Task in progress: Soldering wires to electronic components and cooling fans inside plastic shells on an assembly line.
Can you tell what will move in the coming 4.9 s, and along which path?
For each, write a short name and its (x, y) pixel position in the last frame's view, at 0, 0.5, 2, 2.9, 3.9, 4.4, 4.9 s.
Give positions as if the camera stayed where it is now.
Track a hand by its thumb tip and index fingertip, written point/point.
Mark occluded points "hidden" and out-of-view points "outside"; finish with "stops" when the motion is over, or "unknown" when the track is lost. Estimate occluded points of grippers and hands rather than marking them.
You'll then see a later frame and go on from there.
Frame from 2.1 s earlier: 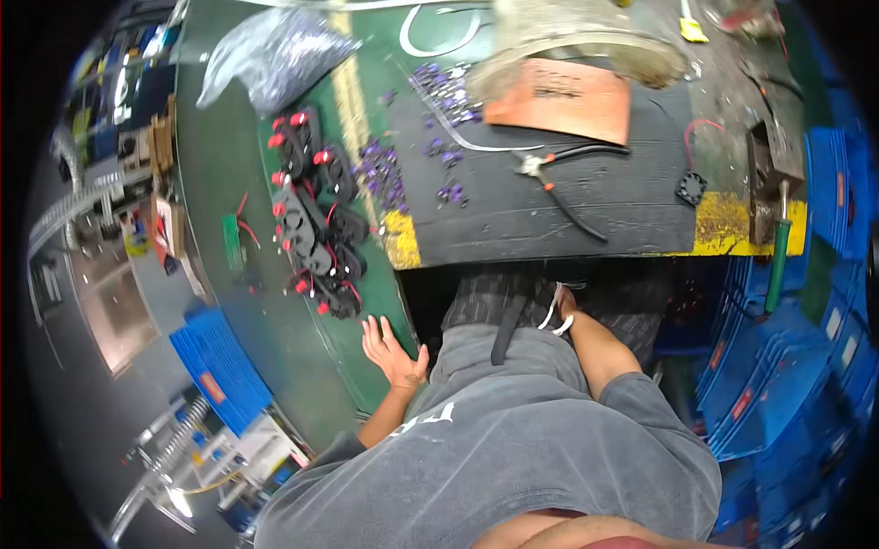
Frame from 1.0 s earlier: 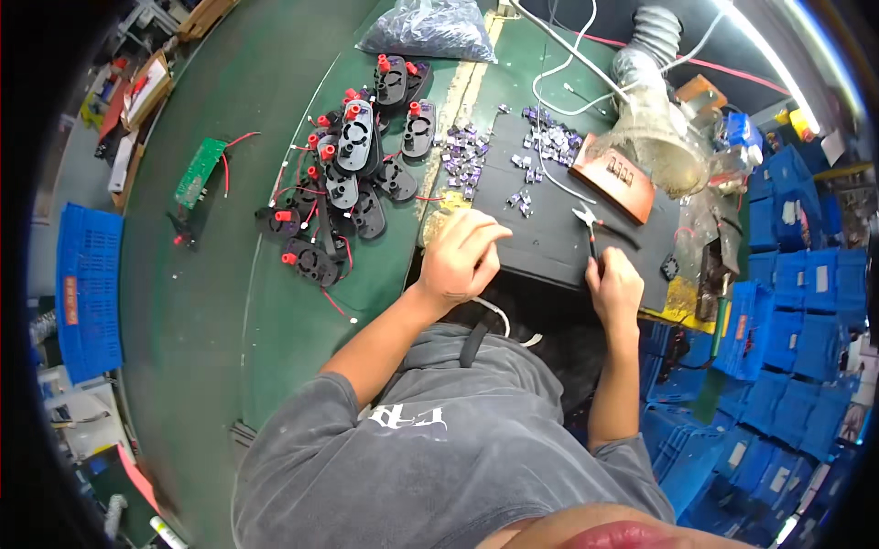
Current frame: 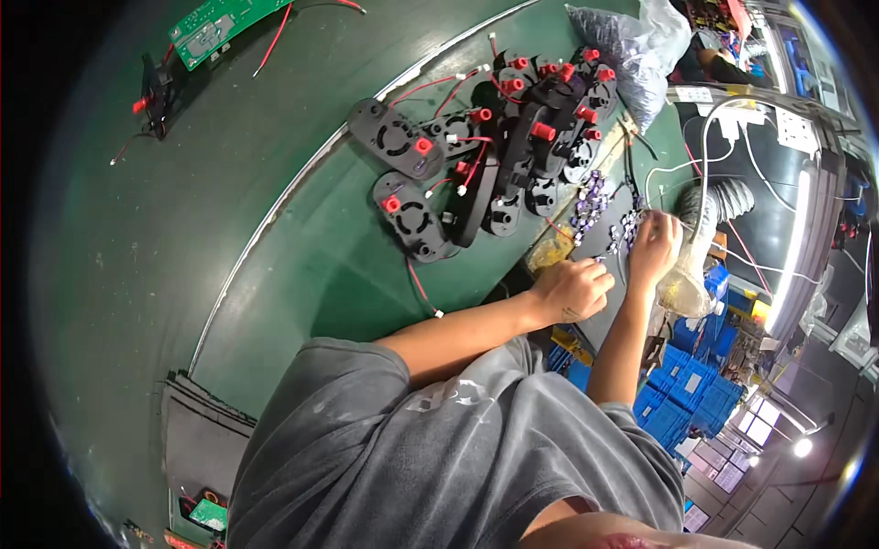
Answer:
silver solder wire: (614, 245) (615, 248) (565, 275) (604, 230) (656, 279) (644, 272) (651, 257)
black plastic shell with fan: hidden hidden (636, 305) (620, 286) (647, 311) stops
green-handled soldering iron: (647, 384) (647, 384) (647, 384) (647, 384) (647, 384) (640, 385) (620, 413)
left hand: (600, 288)/(601, 284) (594, 295)/(601, 296) (640, 298)/(650, 284) (638, 279)/(643, 267) (636, 336)/(648, 337) (638, 319)/(648, 320) (644, 307)/(653, 310)
right hand: (650, 213)/(653, 208) (620, 265)/(634, 260) (577, 313)/(579, 301) (573, 324)/(574, 316) (635, 425)/(644, 420) (630, 410)/(633, 396) (608, 445)/(615, 427)

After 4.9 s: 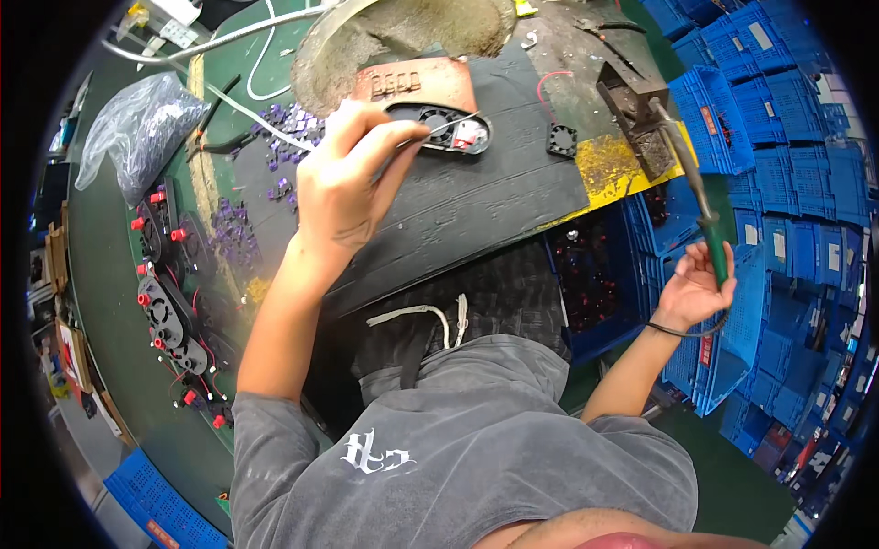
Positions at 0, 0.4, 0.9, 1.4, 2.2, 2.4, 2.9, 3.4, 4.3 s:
silver solder wire: (295, 143) (311, 127) (316, 131) (324, 132) (325, 131) (322, 131) (320, 132) hidden hidden
green-handled soldering iron: (706, 220) (653, 238) (583, 236) (580, 228) (577, 227) (579, 228) (582, 230) (579, 227) (584, 234)
left hand: (416, 144)/(421, 128) (433, 142)/(432, 132) (431, 138)/(432, 129) stops
right hand: (737, 280)/(724, 240) (702, 301)/(686, 261) (641, 307)/(633, 262) (638, 293)/(629, 253) (638, 295)/(629, 252) (639, 295)/(630, 251) (642, 297)/(633, 255) (639, 296)/(631, 254) (650, 302)/(638, 260)

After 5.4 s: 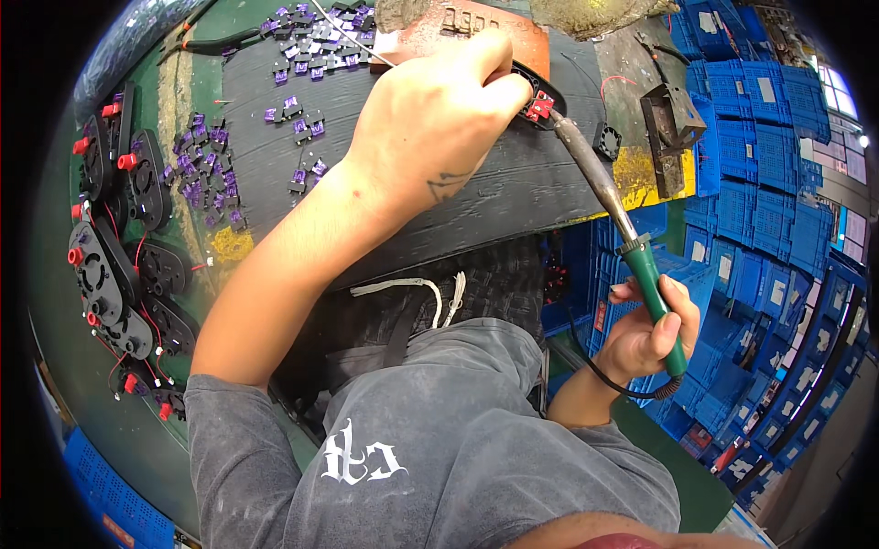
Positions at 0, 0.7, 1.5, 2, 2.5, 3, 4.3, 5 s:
left hand: (503, 100)/(514, 91) (501, 98)/(512, 88) (500, 105)/(505, 94) (503, 106)/(507, 95) (503, 107)/(510, 96) (510, 108)/(518, 96) (504, 104)/(511, 94) (485, 100)/(497, 83)

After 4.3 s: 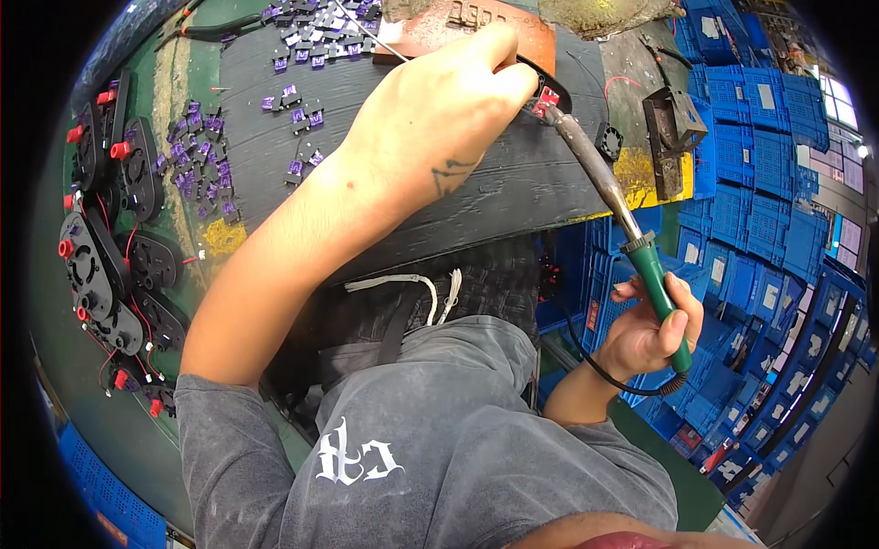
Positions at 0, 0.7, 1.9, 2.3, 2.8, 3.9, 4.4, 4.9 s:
silver solder wire: (385, 45) (386, 46) (386, 42) (312, 42) (299, 40) (399, 53) (328, 66) (320, 94)
black plastic shell with fan: (543, 91) (543, 91) (543, 91) (519, 82) (512, 93) (611, 139) (536, 117) (531, 113)
green-handled soldering iron: (639, 243) (639, 242) (648, 241) (655, 239) (655, 243) (660, 258) stops
left hand: (509, 99)/(517, 89) (491, 95)/(504, 78) (501, 93)/(514, 79) (463, 102)/(495, 39) (461, 113)/(478, 58) (573, 156)/(615, 108) (492, 138)/(512, 88) (518, 144)/(501, 86)
right hand: (684, 318)/(671, 273) (685, 320)/(671, 275) (691, 319)/(677, 270) (695, 303)/(676, 264) (687, 302)/(671, 264) (683, 310)/(672, 278) stops

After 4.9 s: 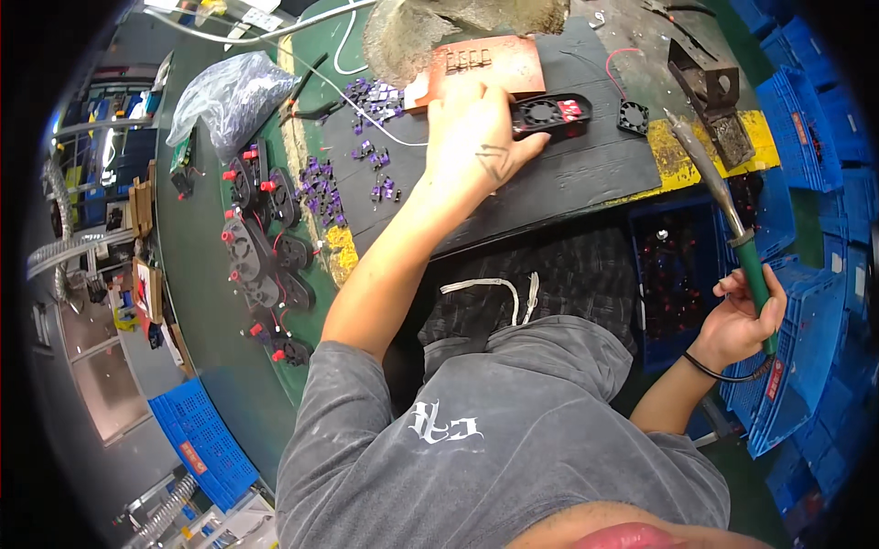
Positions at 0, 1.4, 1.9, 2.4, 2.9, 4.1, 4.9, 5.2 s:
black plastic shell with fan: (543, 114) (290, 46) (296, 25) (296, 25) (296, 25) (296, 25) hidden hidden
green-handled soldering iron: (742, 237) (735, 226) (724, 229) (719, 215) (726, 275) (713, 233) (733, 252) (734, 265)
black plastic shell with fan: (283, 196) (283, 196) (283, 196) (283, 196) (290, 191) (488, 134) (493, 106) (496, 101)
left hand: (543, 143)/(508, 101) (304, 52)/(283, 62) (304, 36)/(282, 47) (260, 159)/(247, 155) (309, 179)/(280, 194) (477, 118)/(479, 120) (481, 133)/(466, 85) (478, 130)/(469, 87)
right hand: (778, 301)/(763, 260) (776, 288)/(762, 249) (769, 285)/(756, 248) (758, 284)/(746, 244) (756, 343)/(747, 300) (760, 285)/(739, 250) (771, 300)/(753, 266) (772, 317)/(757, 281)

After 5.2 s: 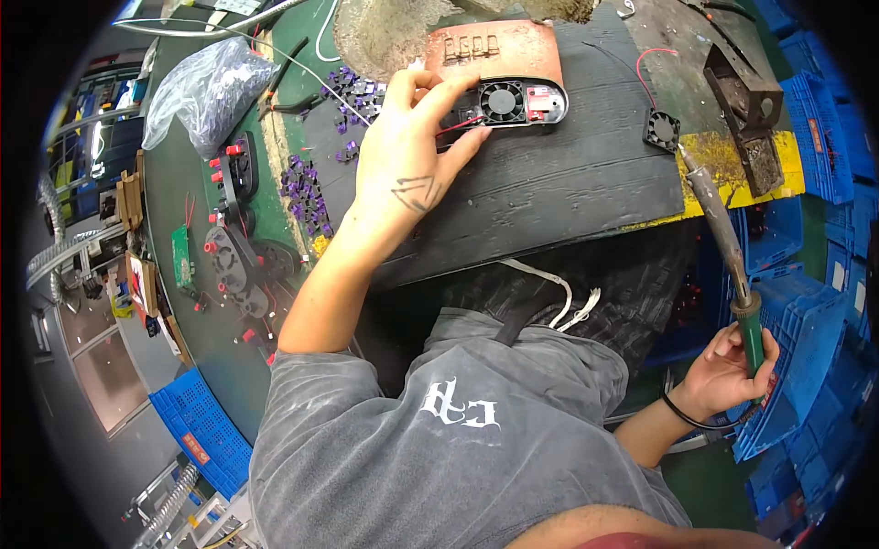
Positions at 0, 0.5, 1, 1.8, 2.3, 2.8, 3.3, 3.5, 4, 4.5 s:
silver solder wire: (357, 114) (350, 108) (353, 107) (365, 139) (392, 101) (399, 109) (404, 107) stops
green-handled soldering iron: (746, 305) (738, 304) (733, 282) (738, 286) (717, 294) (704, 282) (696, 275) (688, 275) stops
black plastic shell with fan: (503, 103) (505, 111) (516, 115) stops
left hand: (480, 135)/(471, 84) (475, 130)/(481, 88) (466, 119)/(467, 68) (449, 198)/(477, 175) (490, 139)/(504, 121) (497, 142)/(505, 125) (504, 139)/(508, 124) (503, 141)/(507, 126) (505, 145)/(507, 129) (508, 142)/(516, 126)
right hand: (773, 367)/(766, 328) (766, 370)/(758, 329) (769, 353)/(756, 308) (774, 365)/(761, 315) (752, 404)/(748, 336) (744, 393)/(743, 322) (743, 387)/(735, 316) (729, 391)/(726, 318) stops

